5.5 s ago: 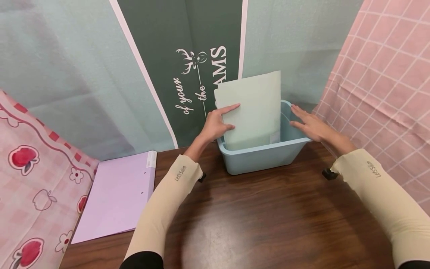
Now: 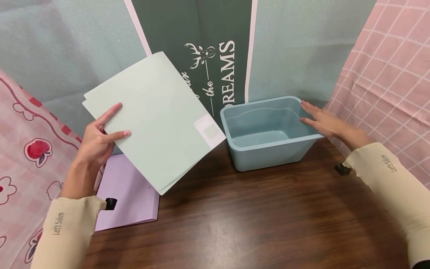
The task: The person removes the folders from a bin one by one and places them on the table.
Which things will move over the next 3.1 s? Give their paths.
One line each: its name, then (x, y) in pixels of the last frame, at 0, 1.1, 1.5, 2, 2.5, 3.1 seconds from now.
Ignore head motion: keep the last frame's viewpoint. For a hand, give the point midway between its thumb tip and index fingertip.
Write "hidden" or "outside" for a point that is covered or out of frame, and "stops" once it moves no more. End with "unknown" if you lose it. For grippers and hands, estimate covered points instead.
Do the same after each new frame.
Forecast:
pale green folder: (155, 121) (181, 160) (188, 167) (193, 172) (196, 175) (198, 176)
left hand: (125, 119) (160, 142) (169, 149) (176, 156) (179, 160) (178, 162)

